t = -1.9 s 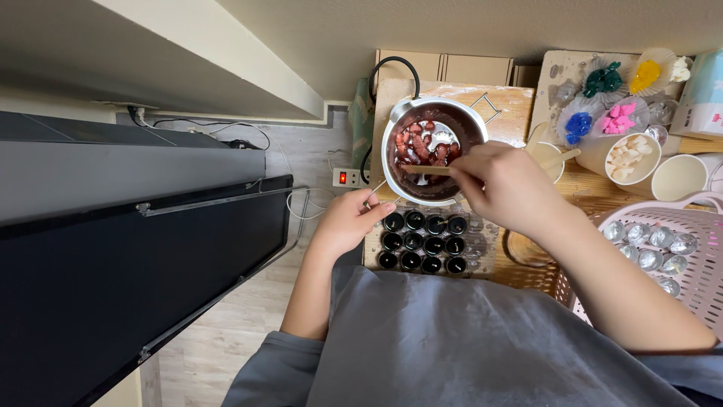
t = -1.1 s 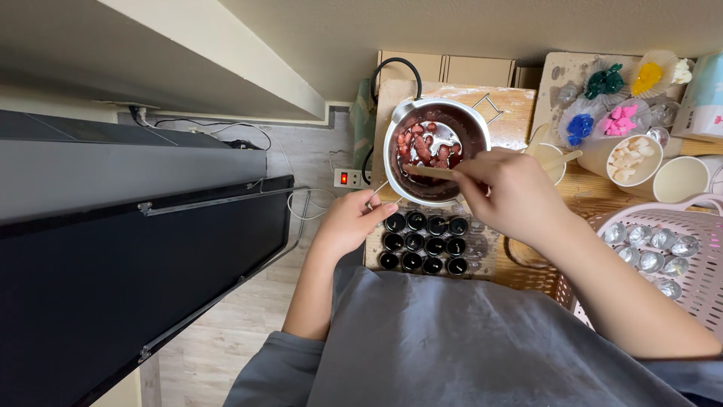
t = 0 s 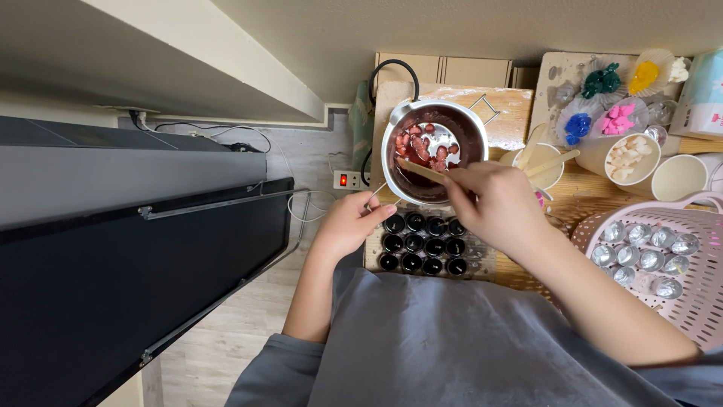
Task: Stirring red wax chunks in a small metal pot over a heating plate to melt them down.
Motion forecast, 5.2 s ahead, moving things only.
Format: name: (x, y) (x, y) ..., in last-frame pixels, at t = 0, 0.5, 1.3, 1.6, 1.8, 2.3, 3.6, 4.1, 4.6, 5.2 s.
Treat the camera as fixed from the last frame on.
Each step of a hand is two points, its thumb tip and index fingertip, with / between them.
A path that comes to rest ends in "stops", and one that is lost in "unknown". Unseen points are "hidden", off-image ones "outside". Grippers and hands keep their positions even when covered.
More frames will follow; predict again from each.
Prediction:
flat wooden stirring stick: (426, 172) (426, 185) (430, 186) (431, 189) (430, 181) (438, 170) (433, 178) stops
right hand: (451, 184)/(449, 179) (451, 193)/(448, 188) (449, 194)/(447, 188) (454, 195)/(455, 192) (449, 189)/(452, 185) (459, 175)/(463, 171) (450, 180)/(458, 176) (457, 171)/(464, 171) stops

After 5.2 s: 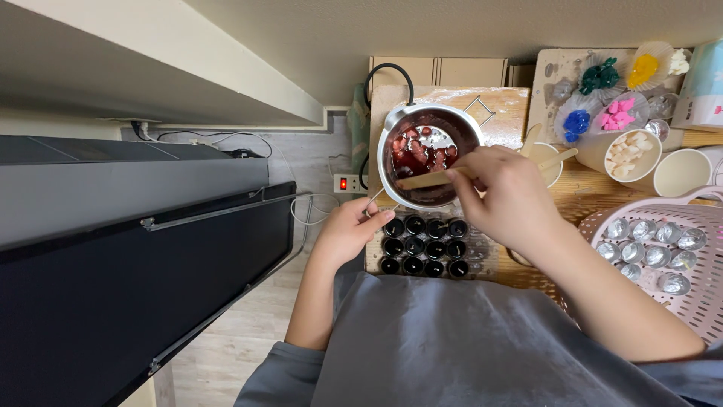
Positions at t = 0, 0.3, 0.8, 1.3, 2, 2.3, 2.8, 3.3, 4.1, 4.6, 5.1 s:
flat wooden stirring stick: (427, 180) (425, 175) (424, 179) (422, 172) (420, 168) (422, 169) (425, 169) (421, 177) (421, 172) (422, 166) (423, 162)
right hand: (453, 175)/(458, 175) (446, 171)/(451, 172) (448, 174)/(449, 174) (440, 171)/(443, 172) (438, 166)/(438, 167) (439, 168)/(439, 168) (445, 168)/(445, 165) (438, 175)/(440, 174) (440, 173)/(442, 173) (445, 164)/(444, 164) (445, 163)/(442, 162)

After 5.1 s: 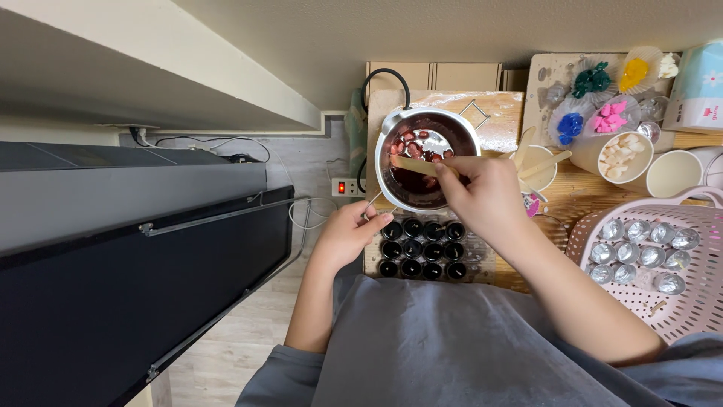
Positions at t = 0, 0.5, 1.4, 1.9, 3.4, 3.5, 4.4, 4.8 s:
flat wooden stirring stick: (420, 166) (419, 168) (435, 192) (430, 189) (433, 187) (438, 188) stops
right hand: (442, 167)/(439, 166) (443, 167)/(440, 167) (450, 186)/(457, 181) (445, 189)/(454, 183) (448, 188)/(457, 180) (454, 186)/(462, 179) (450, 190)/(459, 181) (454, 187)/(459, 177)

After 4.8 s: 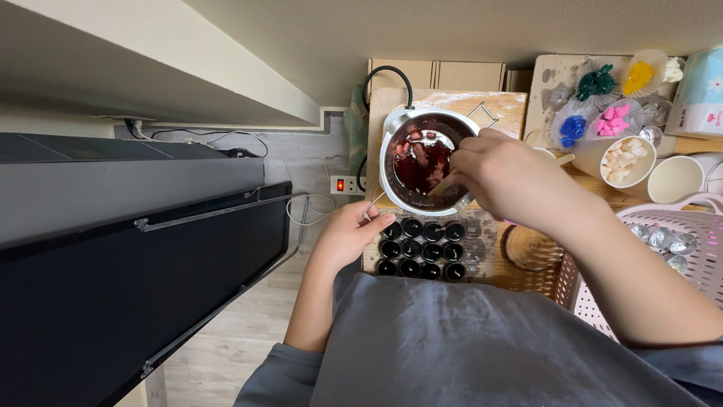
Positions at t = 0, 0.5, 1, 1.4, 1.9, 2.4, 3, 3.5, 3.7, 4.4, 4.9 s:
flat wooden stirring stick: (445, 184) (450, 188) (447, 187) (446, 187) (449, 194) (440, 191) (452, 179) (451, 164) (437, 170) (433, 166) (432, 164)
right hand: (457, 184)/(461, 174) (466, 191)/(468, 177) (479, 194)/(467, 180) (468, 191)/(469, 179) (465, 196)/(466, 184) (454, 194)/(460, 184) (470, 182)/(476, 170) (492, 186)/(455, 178) (480, 188)/(457, 179) (470, 172)/(460, 172) (472, 167)/(461, 166)

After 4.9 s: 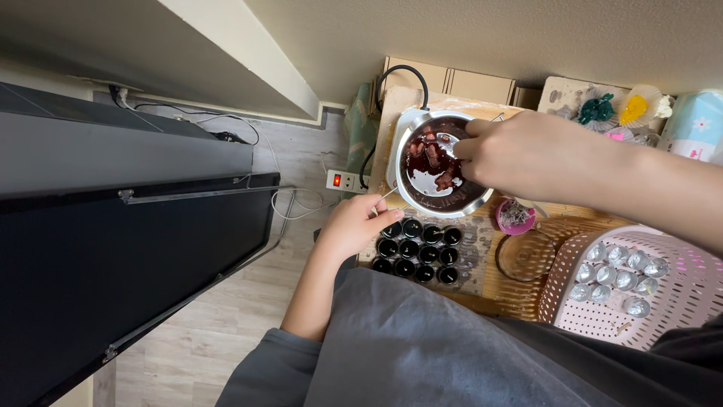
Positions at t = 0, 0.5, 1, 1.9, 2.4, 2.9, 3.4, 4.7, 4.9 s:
flat wooden stirring stick: (456, 165) (457, 166) (494, 153) (477, 159) (472, 148) (469, 153) (473, 144) (461, 141) (453, 148)
left hand: (402, 214)/(378, 222) (402, 214)/(378, 221) (411, 226)/(400, 237) (435, 227)/(431, 240) (434, 227)/(429, 241) stops
right hand: (496, 171)/(485, 170) (500, 170)/(492, 170) (520, 163)/(535, 157) (485, 180)/(491, 175) (483, 179)/(486, 173) (479, 180)/(484, 177) (484, 174)/(490, 170) (477, 173)/(478, 163) (470, 177)/(473, 166)

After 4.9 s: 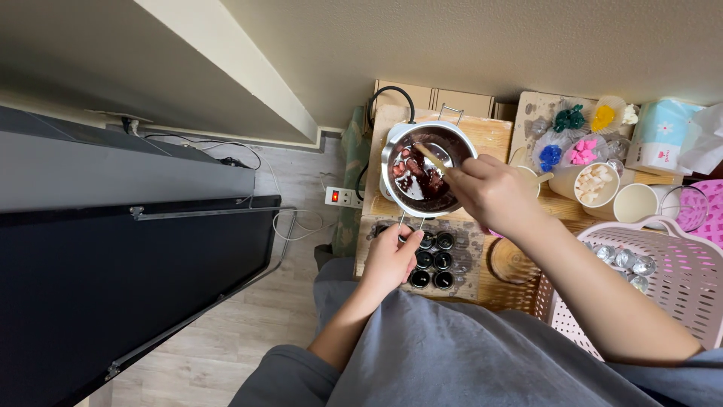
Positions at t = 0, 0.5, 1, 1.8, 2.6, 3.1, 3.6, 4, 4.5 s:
flat wooden stirring stick: (434, 158) (442, 151) (443, 158) (439, 172) (453, 181) (442, 178) (447, 193) stops
left hand: (421, 233)/(416, 245) (420, 233)/(415, 245) (421, 232)/(415, 244) (413, 230)/(405, 239) (404, 227)/(393, 235) (402, 224)/(392, 233) stops
right hand: (451, 184)/(453, 174) (460, 178)/(458, 168) (457, 182)/(459, 172) (457, 186)/(461, 180) (464, 190)/(469, 189) (459, 192)/(464, 191) (463, 200)/(470, 196) (465, 203)/(473, 204) (463, 197)/(473, 203)

